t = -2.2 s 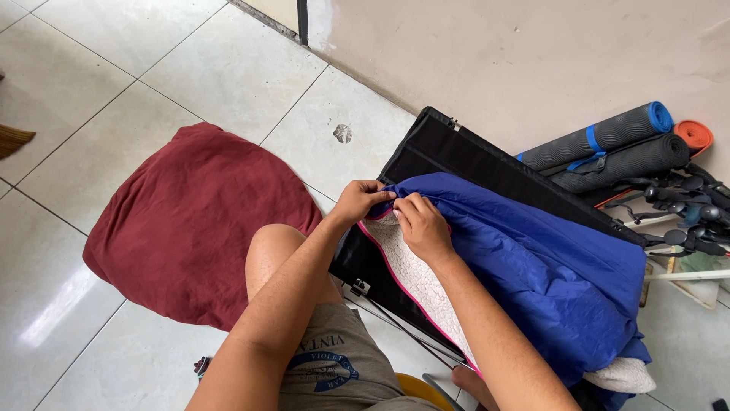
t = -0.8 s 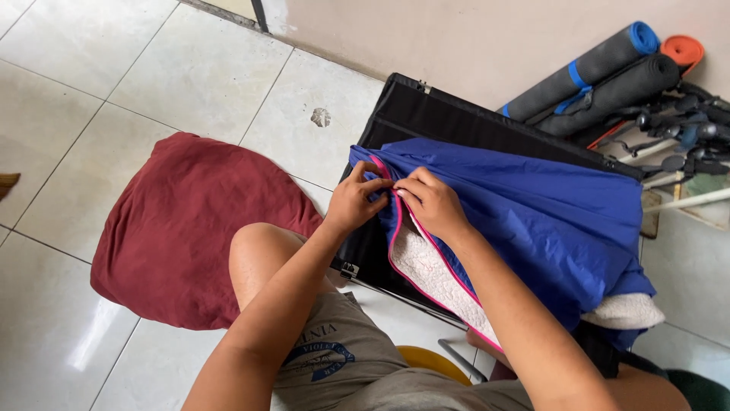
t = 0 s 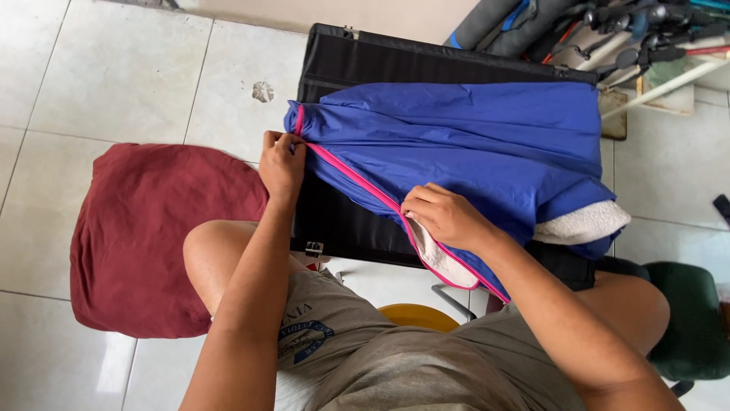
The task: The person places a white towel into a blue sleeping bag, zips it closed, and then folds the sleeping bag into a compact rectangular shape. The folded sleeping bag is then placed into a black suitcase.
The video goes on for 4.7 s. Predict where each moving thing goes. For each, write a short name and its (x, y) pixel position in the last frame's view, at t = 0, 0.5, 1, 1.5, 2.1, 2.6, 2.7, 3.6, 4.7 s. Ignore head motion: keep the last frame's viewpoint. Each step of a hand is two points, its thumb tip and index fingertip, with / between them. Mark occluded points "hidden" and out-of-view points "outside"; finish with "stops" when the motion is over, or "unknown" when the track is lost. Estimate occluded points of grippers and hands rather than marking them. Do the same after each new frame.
blue sleeping bag with pink zipper and white fleece lining: (468, 166) (484, 159) (476, 166) (470, 162) (476, 160) (459, 155) (463, 157) (508, 151) (472, 142)
left hand: (298, 147)/(299, 145) (382, 209)/(395, 187) (367, 175)/(364, 171) (344, 168)/(349, 154) (378, 181)/(382, 176) (328, 156)/(332, 149) (331, 166)/(332, 135) (351, 104)/(358, 91) (422, 185)/(432, 170)
right hand: (409, 212)/(407, 215) (428, 214)/(423, 210) (429, 219)/(423, 220) (458, 230)/(448, 226) (403, 197)/(395, 191) (433, 198)/(419, 191) (431, 199)/(418, 193) (460, 169)/(451, 161) (480, 201)/(485, 194)

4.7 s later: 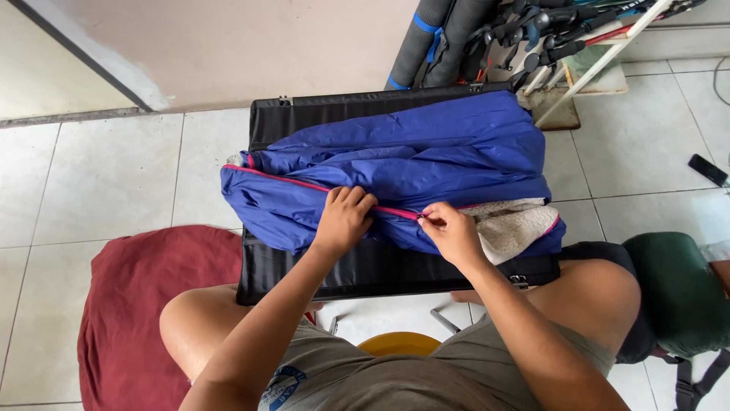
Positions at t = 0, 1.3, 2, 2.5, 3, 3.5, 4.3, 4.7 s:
blue sleeping bag with pink zipper and white fleece lining: (399, 171) (385, 165) (398, 177) (396, 181) (395, 171) (392, 171) (372, 167) (366, 174)
left hand: (368, 219)/(372, 204) (291, 230)/(281, 194) (310, 245)/(286, 196) (336, 228)/(340, 214) (303, 181)/(303, 173) (325, 194)/(323, 185) (227, 205)/(232, 202) (299, 226)/(300, 196)
right hand: (421, 222)/(423, 214) (490, 189)/(492, 191) (328, 234)/(331, 234) (345, 219)/(348, 222) (407, 210)/(413, 213) (522, 208)/(528, 208) (328, 180)/(322, 166) (426, 239)/(420, 194)

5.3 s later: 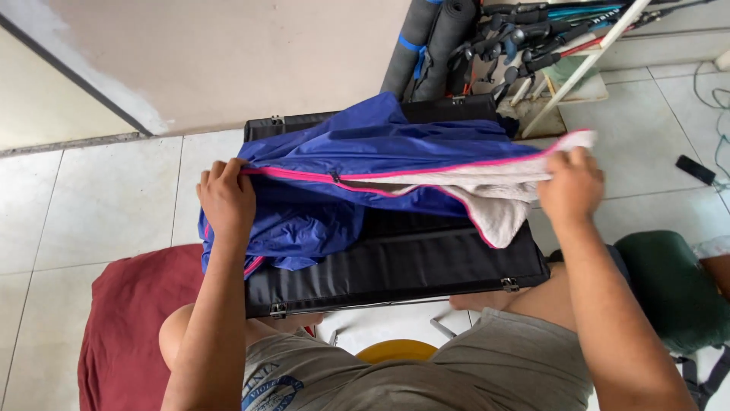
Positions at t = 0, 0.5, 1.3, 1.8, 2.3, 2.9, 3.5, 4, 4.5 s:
left hand: (236, 179)/(246, 167) (302, 217)/(314, 197) (291, 197)/(292, 186) (253, 176)/(253, 171) (264, 197)/(263, 187) (268, 200)/(265, 190) (288, 207)/(291, 187) (305, 223)/(305, 212) (292, 203)/(299, 197)
right hand: (547, 183)/(549, 168) (481, 263)/(472, 215) (480, 257)/(496, 230) (514, 216)/(522, 199) (498, 219)/(506, 219) (547, 185)/(531, 190) (456, 216)/(454, 214) (315, 221)/(319, 217) (368, 229)/(375, 234)

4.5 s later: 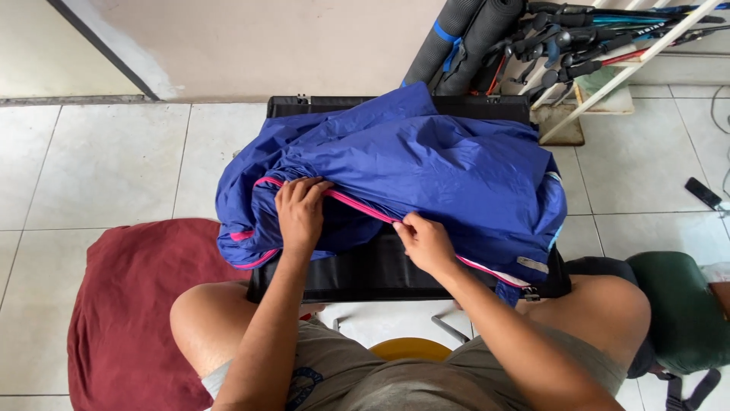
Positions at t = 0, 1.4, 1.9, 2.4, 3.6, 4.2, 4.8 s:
blue sleeping bag with pink zipper and white fleece lining: (388, 177) (408, 174) (410, 177) (407, 180) (409, 181) (402, 182) (400, 178)
left hand: (323, 191)/(330, 186) (431, 207)/(434, 199) (488, 261)/(515, 251) (519, 275)/(529, 270) (530, 255)/(518, 249) (511, 274)/(510, 265) (538, 302)/(552, 305)
right hand: (397, 226)/(403, 232) (536, 248)/(537, 256) (528, 250)/(530, 258) (543, 251)/(536, 265) (547, 250)/(544, 247) (534, 263)/(538, 249) (507, 265)/(508, 251)

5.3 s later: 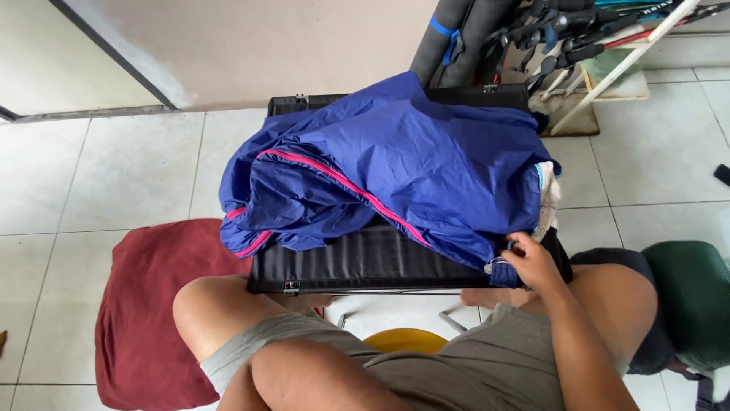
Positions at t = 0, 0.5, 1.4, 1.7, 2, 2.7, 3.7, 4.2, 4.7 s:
blue sleeping bag with pink zipper and white fleece lining: (388, 171) (389, 164) (394, 188) (395, 187) (390, 128) (416, 171) (400, 42) (398, 184) (391, 175)
right hand: (500, 253)/(505, 238) (490, 258)/(501, 236) (557, 255)/(573, 239) (519, 273)/(512, 242) (543, 156)/(545, 145) (578, 229)/(565, 208) outside (584, 245)/(563, 231) (578, 241)/(562, 216)

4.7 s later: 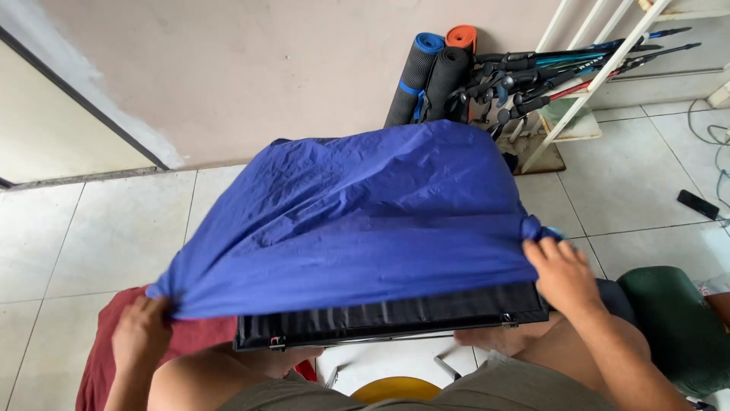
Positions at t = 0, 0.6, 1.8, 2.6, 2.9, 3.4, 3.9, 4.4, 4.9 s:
blue sleeping bag with pink zipper and white fleece lining: (371, 223) (387, 234) (394, 247) (394, 247) (389, 239) (402, 232) (405, 226) (407, 224) (387, 236)
left hand: (155, 323)/(167, 309) (341, 337)/(349, 284) (288, 272)/(289, 260) (272, 190)/(269, 179) (223, 189)/(208, 174) (490, 199)/(469, 174) (492, 175)/(493, 166) (553, 286)/(544, 260) (553, 289)/(558, 273)
right hand: (548, 271)/(530, 249) (530, 240)/(543, 254) (538, 247)/(541, 239) (535, 257)/(537, 254) (535, 240)/(525, 236) (539, 229)/(532, 240) (560, 268)/(565, 283) (569, 246)/(562, 249) (530, 261)/(529, 253)

